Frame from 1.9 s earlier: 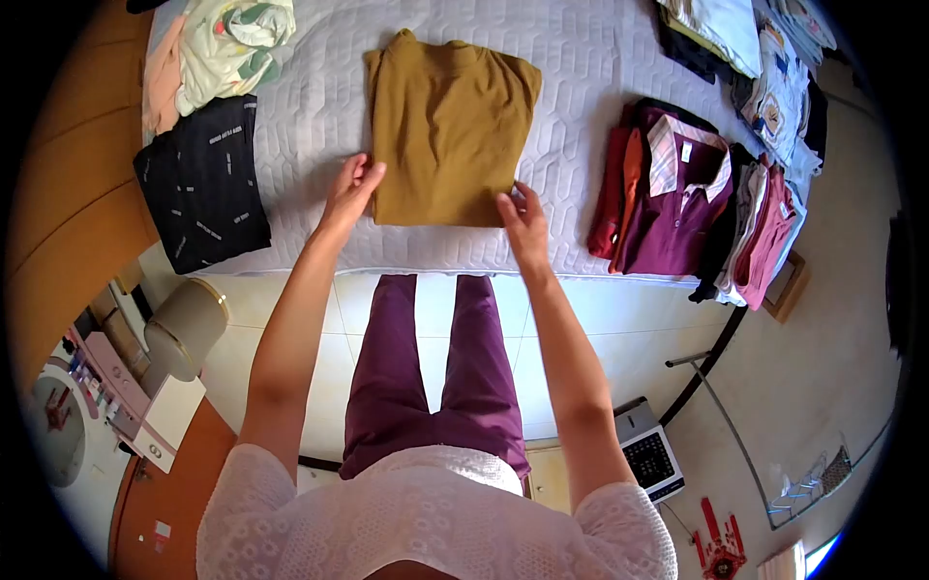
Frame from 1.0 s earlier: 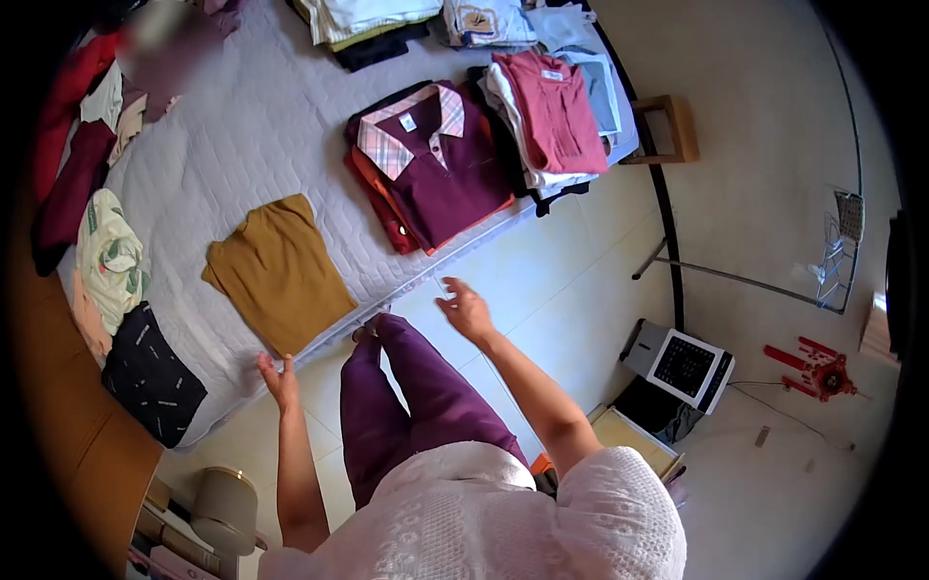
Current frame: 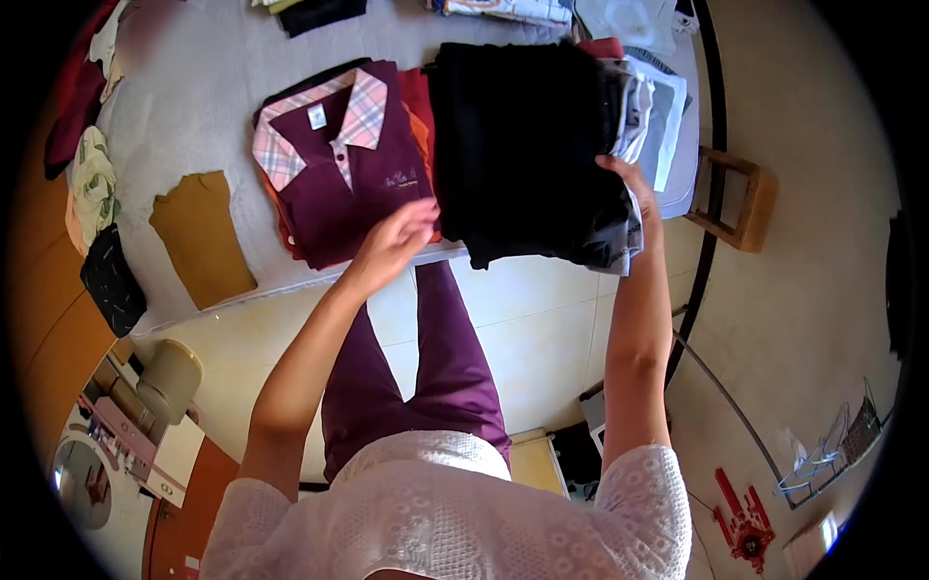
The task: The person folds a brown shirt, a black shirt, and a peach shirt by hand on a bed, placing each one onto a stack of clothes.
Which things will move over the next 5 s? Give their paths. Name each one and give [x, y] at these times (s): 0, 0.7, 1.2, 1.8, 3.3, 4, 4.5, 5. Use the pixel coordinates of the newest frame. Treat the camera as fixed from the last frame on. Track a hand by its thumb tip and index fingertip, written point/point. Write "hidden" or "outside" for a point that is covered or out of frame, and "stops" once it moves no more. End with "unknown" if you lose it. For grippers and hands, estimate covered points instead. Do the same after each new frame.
brown shirt: [202, 239] [202, 239] [202, 239] [202, 239] [193, 227] [140, 94] [525, 121] [520, 151]
left hand: [427, 227]/[429, 201] [528, 145]/[495, 127] [545, 180]/[554, 164] [571, 211]/[562, 159] [183, 277]/[185, 268] [75, 172]/[79, 134] [541, 164]/[529, 140] [553, 237]/[546, 224]
right hand: [600, 154]/[597, 140] [606, 159]/[595, 150] [584, 145]/[597, 137] [570, 147]/[582, 130] unknown

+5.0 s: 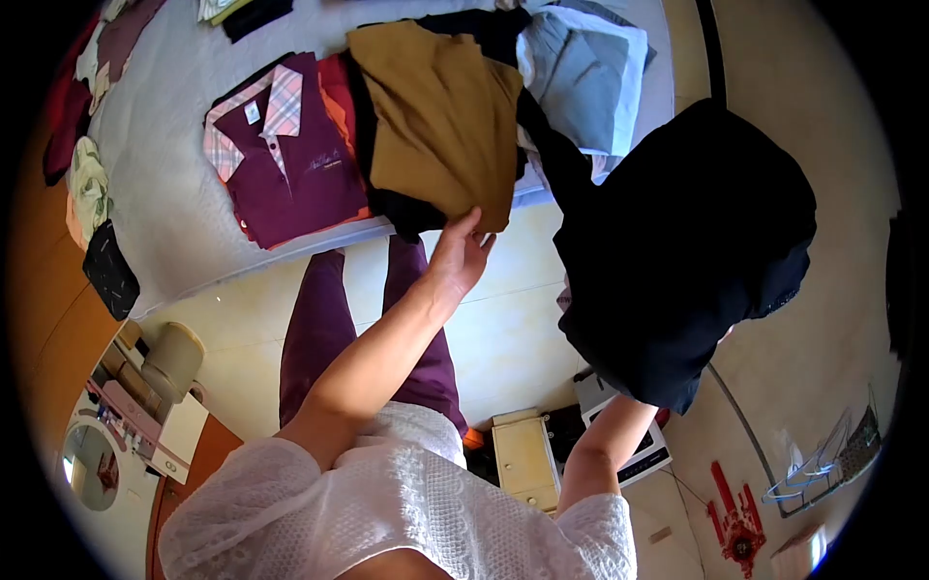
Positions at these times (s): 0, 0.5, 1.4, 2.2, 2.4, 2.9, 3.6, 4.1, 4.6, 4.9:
brown shirt: [440, 119] [436, 116] [414, 122] [414, 122] [414, 122] hidden hidden hidden hidden hidden
bundle of folded pink, white and black clothes: hidden hidden [711, 255] [589, 188] [596, 178] [435, 108] [424, 111] [428, 118] [423, 106] [424, 115]
left hand: [476, 206]/[475, 193] [406, 170]/[389, 165] [535, 82]/[555, 92] [581, 201]/[610, 129] [632, 220]/[595, 95] [376, 109]/[403, 113] [369, 128]/[367, 109] [369, 112]/[362, 86] [428, 197]/[396, 140] [428, 195]/[400, 138]

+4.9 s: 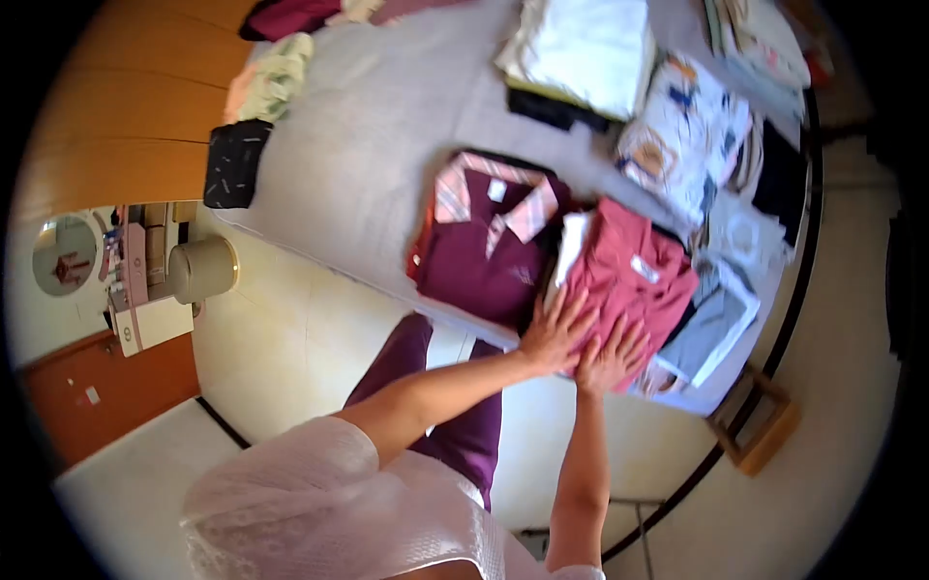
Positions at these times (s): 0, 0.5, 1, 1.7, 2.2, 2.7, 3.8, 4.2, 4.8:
left hand: [579, 352]/[594, 305] [377, 355]/[385, 340] [275, 336]/[290, 343] unknown
right hand: [597, 331]/[624, 313] [549, 371]/[585, 366] [443, 379]/[442, 384] [425, 378]/[429, 375] [381, 343]/[386, 343] [342, 342]/[347, 342] unknown

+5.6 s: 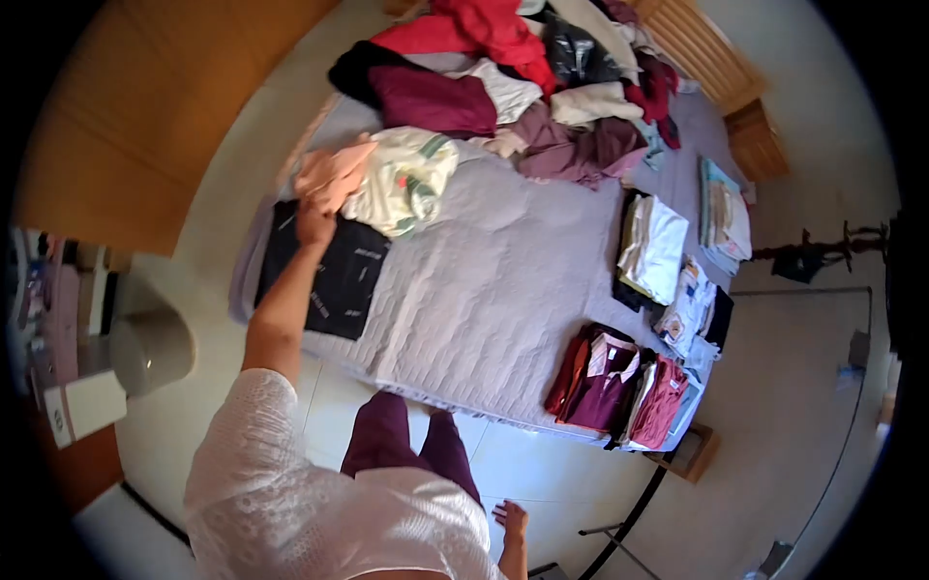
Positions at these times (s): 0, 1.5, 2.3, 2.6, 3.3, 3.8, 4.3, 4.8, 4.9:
peach shirt: [334, 171] [584, 437] [690, 445] [579, 391] [595, 417] [543, 449] [737, 375] [694, 396] [689, 404]
left hand: [328, 207]/[320, 194] [698, 558]/[744, 479] unknown
right hand: [507, 496]/[503, 494] [693, 450]/[684, 439] unknown

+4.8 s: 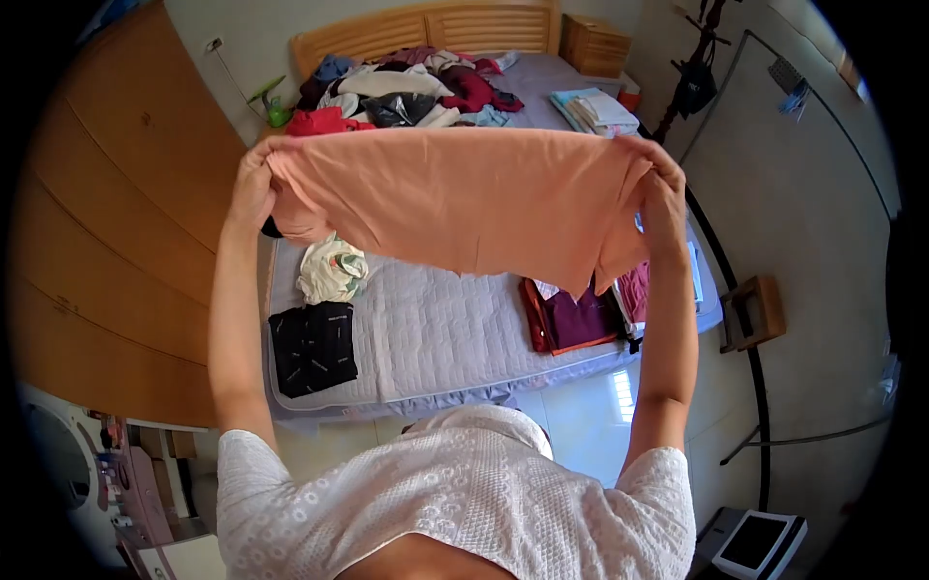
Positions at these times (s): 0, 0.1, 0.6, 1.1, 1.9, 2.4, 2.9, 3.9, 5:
peach shirt: [462, 196] [458, 202] [440, 216] [431, 203] [450, 247] [438, 262] [455, 355] [440, 339] [413, 160]
left hand: [284, 155]/[291, 143] [281, 144]/[293, 126] [267, 156]/[277, 158] [259, 161]/[267, 160] [306, 184]/[316, 175] [357, 289]/[356, 280] [386, 389]/[388, 390] [398, 330]/[388, 319] [290, 150]/[286, 141]
right hand: [638, 171]/[622, 139] [642, 165]/[626, 131] [638, 159]/[629, 146] [630, 158]/[621, 156] [594, 183]/[584, 178] [536, 290]/[541, 277] [540, 366]/[543, 363] [488, 314]/[492, 300] [524, 105]/[525, 91]

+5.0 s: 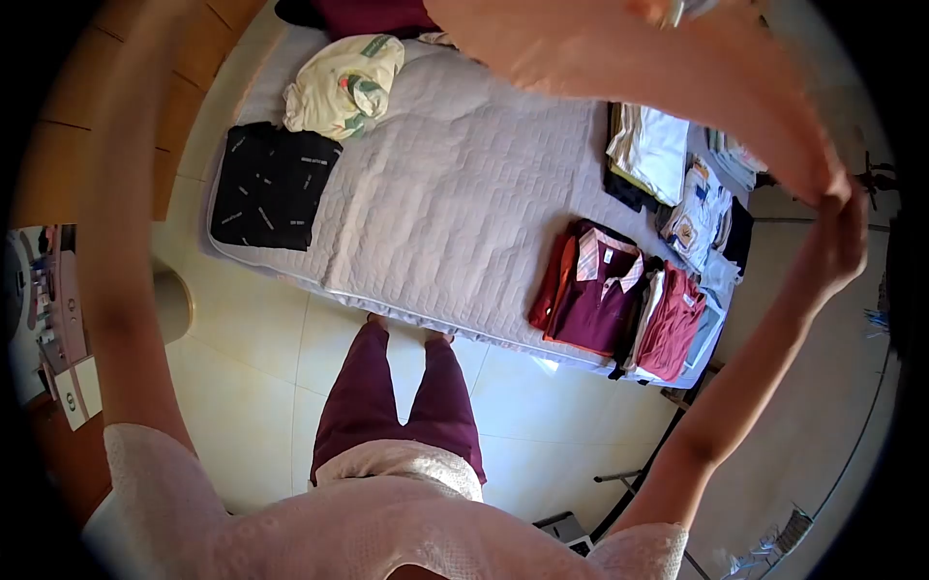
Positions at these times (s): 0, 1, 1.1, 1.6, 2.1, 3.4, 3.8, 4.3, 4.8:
peach shirt: [639, 51] [453, 212] [449, 206] [435, 221] [438, 217] [469, 198] [479, 206] [475, 208] [477, 220]
right hand: [829, 175]/[835, 155] [504, 329]/[499, 320] [497, 321]/[492, 310] [399, 127]/[381, 124] [405, 119]/[399, 115] [413, 231]/[415, 222] [447, 206]/[452, 193] [451, 209]/[454, 184] [544, 297]/[551, 286]

